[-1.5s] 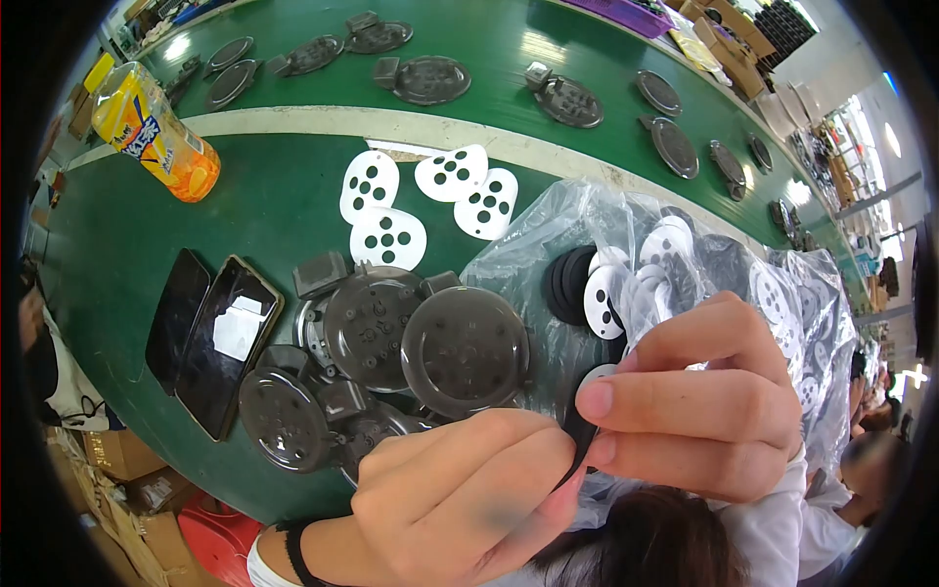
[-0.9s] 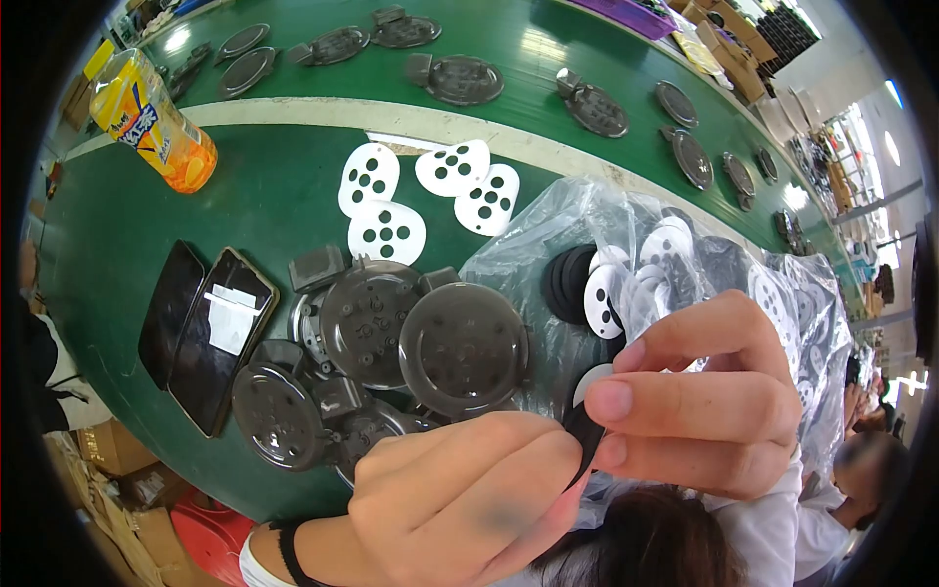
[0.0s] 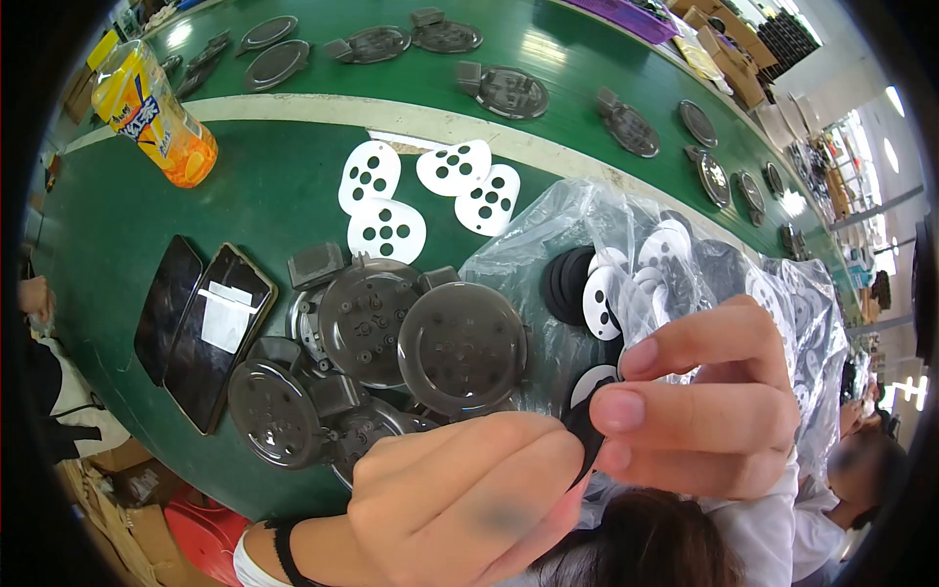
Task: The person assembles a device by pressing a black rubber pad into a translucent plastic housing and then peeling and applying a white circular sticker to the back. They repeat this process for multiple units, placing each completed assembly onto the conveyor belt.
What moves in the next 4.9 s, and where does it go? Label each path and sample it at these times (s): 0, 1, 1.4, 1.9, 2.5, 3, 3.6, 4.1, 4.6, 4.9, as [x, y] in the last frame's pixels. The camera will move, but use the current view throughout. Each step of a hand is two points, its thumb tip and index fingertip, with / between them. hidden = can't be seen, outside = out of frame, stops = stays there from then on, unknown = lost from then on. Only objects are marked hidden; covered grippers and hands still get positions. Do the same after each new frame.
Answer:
black rubber pad: [582, 437] [580, 438] [584, 440] [581, 446] [585, 447] [584, 437] [583, 428] [589, 432] [551, 461] [572, 461]
white perforated backing paper: hidden hidden hidden hidden hidden hidden hidden hidden [546, 473] [560, 458]
left hand: [553, 467]/[570, 438] [554, 469]/[560, 443] [556, 469]/[561, 452] [557, 481]/[560, 450] [581, 479]/[586, 463] [558, 468]/[557, 455] [571, 479]/[574, 466] [545, 478]/[552, 452] [539, 488]/[546, 430] [596, 480]/[580, 450]
right hand: [609, 432]/[616, 442] [594, 424]/[613, 445] [600, 424]/[618, 444] [598, 444]/[610, 461] [606, 446]/[618, 471] [598, 461]/[622, 443] [587, 456]/[622, 438] [580, 448]/[630, 431] [598, 453]/[624, 457] [630, 426]/[623, 419]

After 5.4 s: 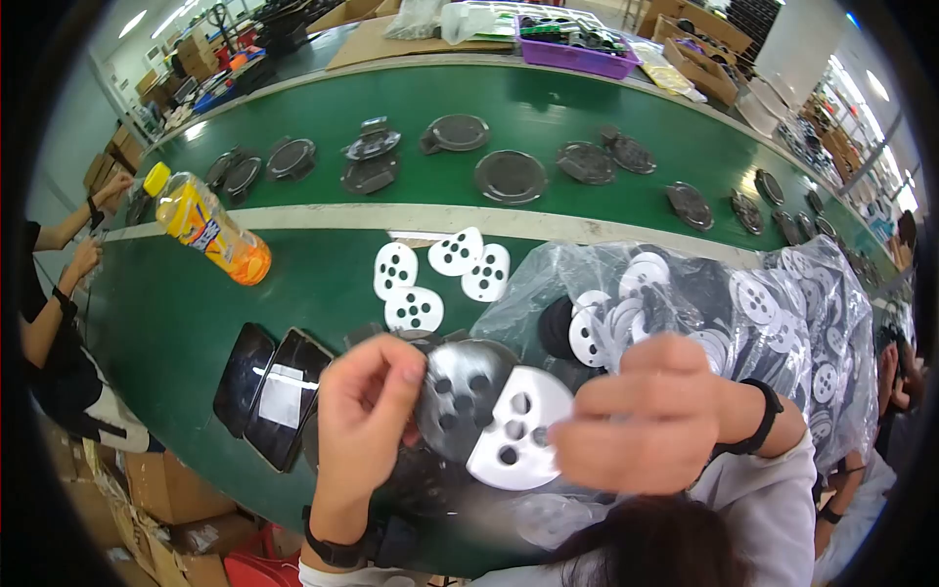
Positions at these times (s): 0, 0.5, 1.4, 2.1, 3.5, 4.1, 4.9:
black rubber pad: [459, 399] [384, 325] [590, 327] [628, 310] [605, 362] [666, 310] [577, 433]
white perforated backing paper: [519, 429] [463, 253] [450, 257] stops
translucent gray plastic housing: [491, 360] [491, 360] [483, 385] [494, 362] [496, 369] [495, 371] [506, 404]
left hand: [416, 359]/[425, 384] [331, 310]/[352, 326] [466, 392]/[442, 358] [480, 397]/[463, 331] [466, 383]/[459, 322] [496, 409]/[478, 334] [484, 483]/[473, 369]
right hand: [587, 434]/[577, 441] [488, 246]/[485, 233] [597, 298]/[577, 275] [644, 291]/[599, 262] [612, 338]/[578, 300] [667, 289]/[651, 258] [591, 412]/[596, 412]

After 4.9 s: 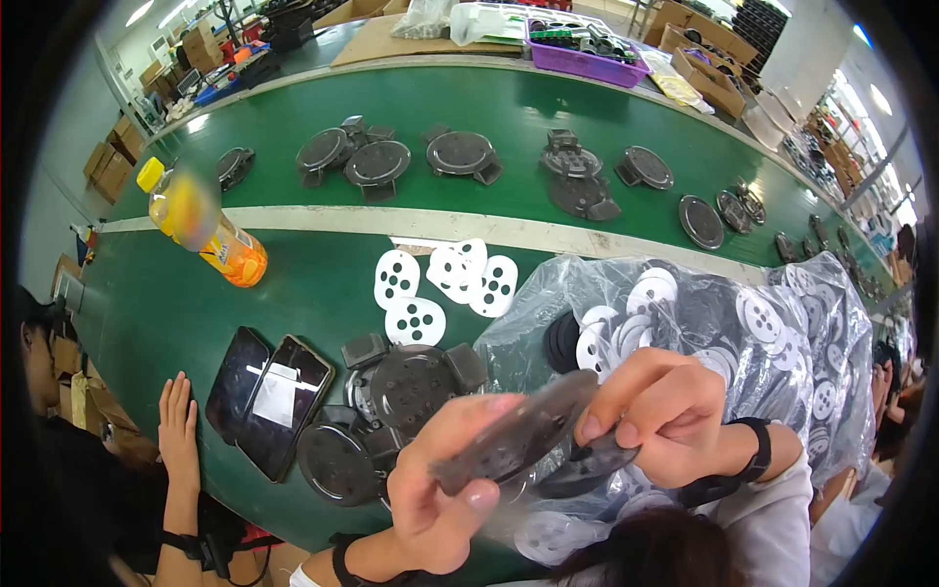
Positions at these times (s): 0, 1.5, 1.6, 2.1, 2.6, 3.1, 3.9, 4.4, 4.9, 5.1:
black rubber pad: [590, 462] [598, 474] [599, 475] [606, 470] [614, 471] [600, 462] [578, 448] [586, 446] [573, 444] [544, 433]
translucent gray plastic housing: [516, 431] [579, 467] [580, 469] [585, 466] [595, 468] [594, 461] [556, 424] [563, 422] [551, 428] [537, 419]
left hand: [494, 514]/[484, 397] [541, 555]/[558, 481] [537, 552]/[560, 479] [540, 549]/[562, 483] [530, 537]/[568, 497] [536, 531]/[562, 468] [506, 505]/[530, 439] [528, 500]/[537, 439] [540, 467]/[513, 458] [487, 433]/[477, 438]
right hand: [604, 440]/[611, 442] [616, 477]/[612, 477] [616, 478]/[612, 478] [607, 479]/[606, 474] [615, 495]/[621, 482] [603, 464]/[645, 445] [598, 447]/[629, 404] [591, 441]/[616, 407] [575, 432]/[583, 400] [578, 431]/[599, 388]

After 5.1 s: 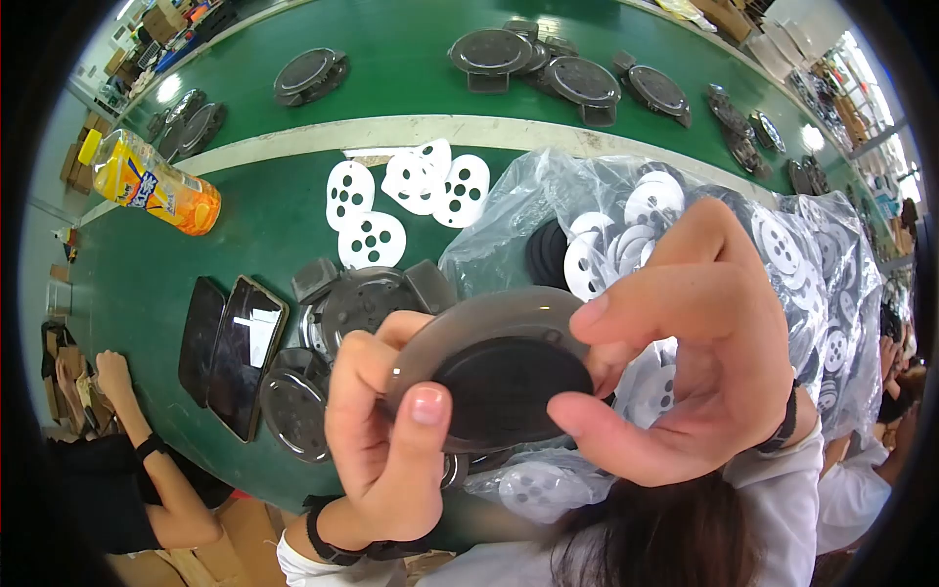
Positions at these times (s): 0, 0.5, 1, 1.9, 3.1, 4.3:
black rubber pad: [509, 389] [499, 394] [494, 393] [493, 390] [491, 337] [593, 102]
translucent gray plastic housing: [499, 367] [489, 375] [485, 376] [481, 373] [486, 324] [582, 101]
left hand: [427, 387]/[421, 391] [429, 385]/[424, 387] [436, 385]/[428, 382] [446, 427]/[431, 386] [519, 422]/[489, 332] [363, 377]/[406, 273]
right hand: [562, 385]/[593, 323] [570, 370]/[627, 352] [566, 364]/[640, 357] [565, 365]/[597, 279] [546, 403]/[507, 302] [656, 23]/[619, 57]

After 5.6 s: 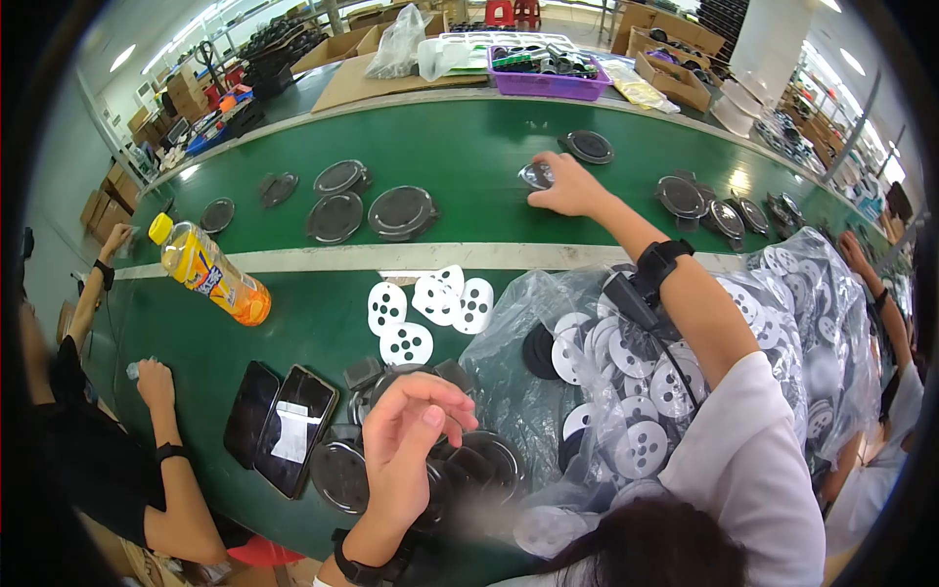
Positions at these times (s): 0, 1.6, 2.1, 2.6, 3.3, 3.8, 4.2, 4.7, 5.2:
translucent gray plastic housing: [540, 176] [536, 435] hidden hidden [520, 475] [502, 461] [516, 446] [455, 471] [563, 521]
black rubber pad with white backing: hidden hidden hidden hidden [540, 387] [548, 409] [563, 396] [588, 375] [678, 429]
left hand: [438, 406]/[455, 401] [512, 424]/[519, 416] unknown
right hand: [535, 203]/[539, 163] [562, 375]/[550, 340] unknown

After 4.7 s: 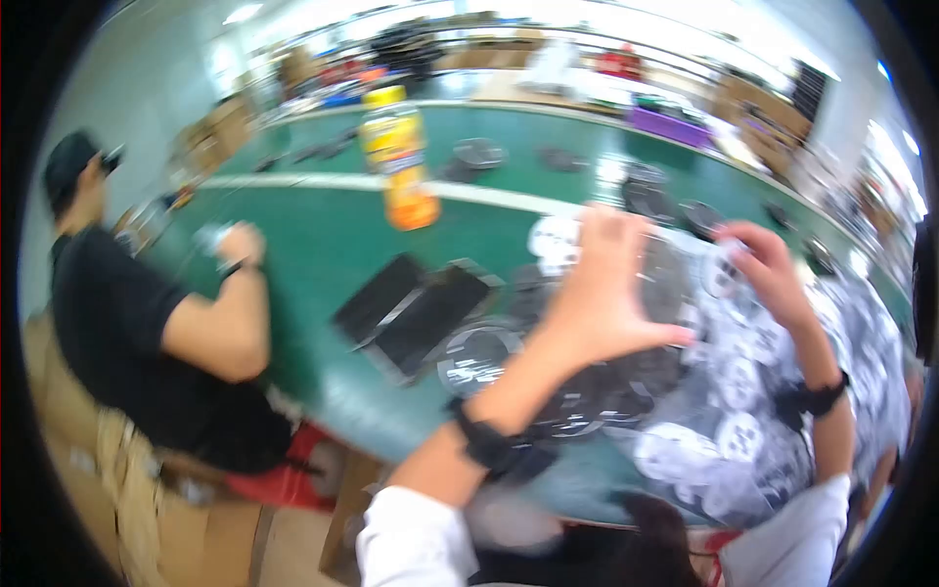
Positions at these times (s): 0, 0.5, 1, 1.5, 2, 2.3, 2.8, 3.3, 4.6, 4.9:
translucent gray plastic housing: [660, 291] [718, 374] [733, 390] stops
black rubber pad with white backing: [725, 270] [781, 321] [751, 351] [745, 363] [740, 366] [749, 365] [737, 368] [726, 370] stops
left hand: [683, 337]/[647, 232] [714, 420]/[733, 315] [723, 374]/[721, 353] [726, 377]/[731, 364] [723, 403]/[729, 378] [730, 408]/[738, 386] [725, 408]/[730, 392] [721, 413]/[727, 392] [717, 421]/[733, 395] [716, 421]/[734, 392]
right hand: [731, 258]/[718, 240] [786, 297]/[771, 284] [764, 337]/[759, 321] [744, 391]/[756, 366] [743, 405]/[755, 376] [746, 403]/[758, 376] [744, 405]/[753, 374] [742, 412]/[754, 386] stops

